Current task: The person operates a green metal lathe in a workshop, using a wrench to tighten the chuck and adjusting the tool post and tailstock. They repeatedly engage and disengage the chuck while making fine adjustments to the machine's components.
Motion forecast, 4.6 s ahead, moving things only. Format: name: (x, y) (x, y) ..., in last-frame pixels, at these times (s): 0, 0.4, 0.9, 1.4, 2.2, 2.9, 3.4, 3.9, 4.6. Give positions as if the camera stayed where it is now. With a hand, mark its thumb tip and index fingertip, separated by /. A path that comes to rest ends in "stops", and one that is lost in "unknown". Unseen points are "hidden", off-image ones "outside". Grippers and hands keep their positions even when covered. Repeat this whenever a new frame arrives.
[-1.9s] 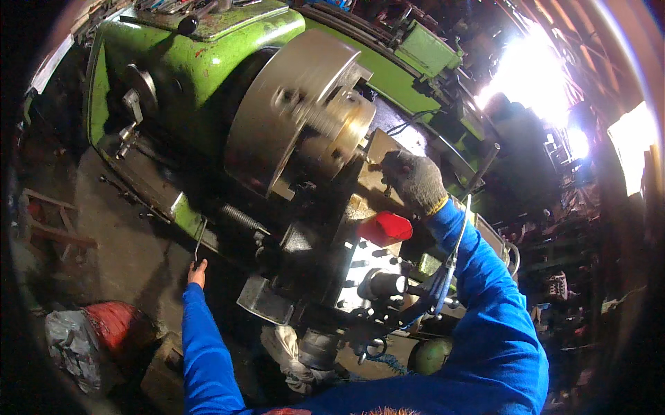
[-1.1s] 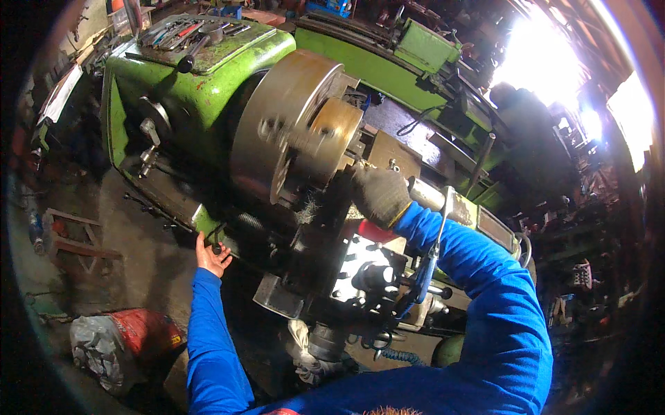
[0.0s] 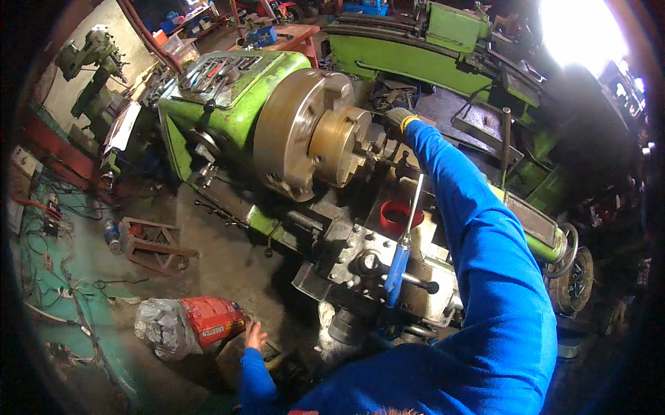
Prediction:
long-handled metal die wrench: (378, 156) (384, 150) (375, 170) stops
left hand: (258, 322)/(253, 319) (265, 351)/(259, 347) (285, 360)/(283, 359) (271, 373)/(270, 370) (290, 363)/(288, 361) (289, 372)/(287, 370) (290, 369)/(289, 369) (284, 362)/(287, 363) (281, 330)/(276, 330)
right hand: (388, 133)/(391, 128) (396, 124)/(398, 123) (433, 191)/(435, 191) (435, 200)/(440, 184) (421, 219)/(420, 208) (419, 215)/(422, 199) (420, 212)/(424, 196) (416, 226)/(419, 216) (415, 235)/(415, 229)

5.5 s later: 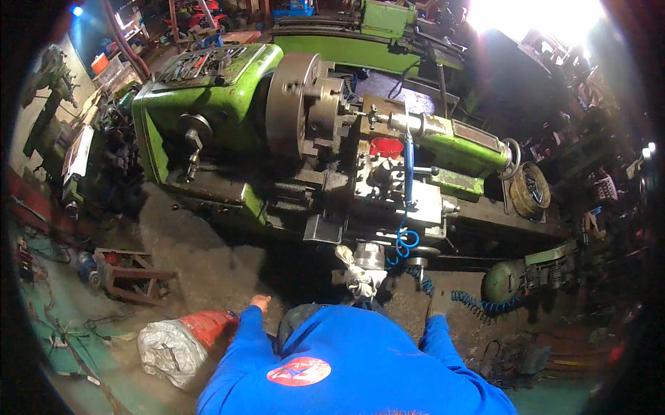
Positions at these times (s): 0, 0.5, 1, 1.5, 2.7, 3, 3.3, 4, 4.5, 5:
thin metal lathe control lever with black knob: (260, 218) (260, 218) (260, 218) (260, 218) (261, 216) (264, 220) (269, 228) stops
left hand: (272, 297)/(268, 300) (295, 294)/(288, 297) (298, 312)/(293, 314) (295, 304)/(292, 308) (265, 222)/(261, 220) (272, 240)/(263, 231) (285, 260)/(272, 248) (282, 295)/(274, 298) (282, 302)/(279, 301) (360, 156)/(353, 151)
right hand: (437, 285)/(439, 286) (415, 326)/(417, 326) (427, 335)/(428, 330) (426, 333)/(427, 331) (420, 325)/(420, 326) (423, 326)/(425, 324) (427, 327)/(429, 324) (455, 266)/(460, 265) (415, 149)/(415, 143) (386, 144)/(386, 144)

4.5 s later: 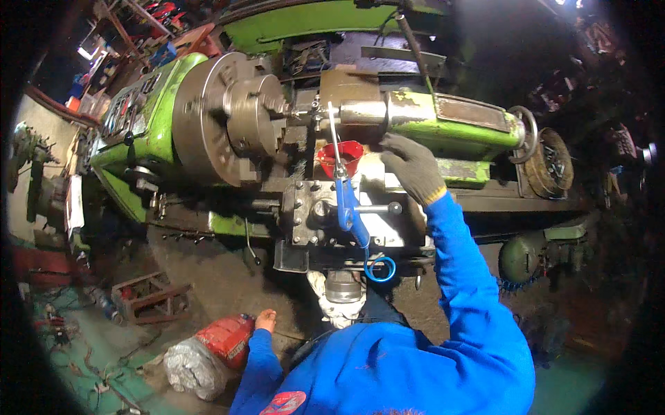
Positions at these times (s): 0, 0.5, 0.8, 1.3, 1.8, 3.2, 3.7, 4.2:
long-handled metal die wrench: (302, 122) (302, 122) (302, 122) (302, 122) (302, 122) (302, 122) (299, 104) (312, 110)
left hand: (274, 311)/(272, 310) (307, 179)/(299, 172) (326, 152)/(320, 152) (341, 152)/(340, 154) (318, 156)/(315, 153) (273, 281)/(272, 279) (290, 310)/(288, 308) (294, 326)/(291, 324)
right hand: (386, 155)/(387, 144) (348, 147)/(350, 144) (346, 150)/(349, 146) (345, 158)/(346, 150) (357, 137)/(358, 134) (328, 90)/(329, 91) (311, 83)/(315, 89) (317, 92)/(316, 85)

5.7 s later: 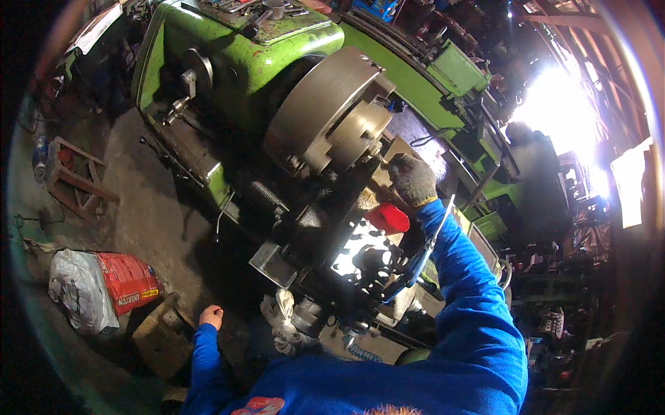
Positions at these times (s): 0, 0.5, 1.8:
left hand: (221, 310)/(218, 307) (223, 305)/(221, 302) (218, 225)/(217, 234)
right hand: (392, 168)/(394, 163) (392, 164)/(393, 162) (371, 187)/(373, 179)

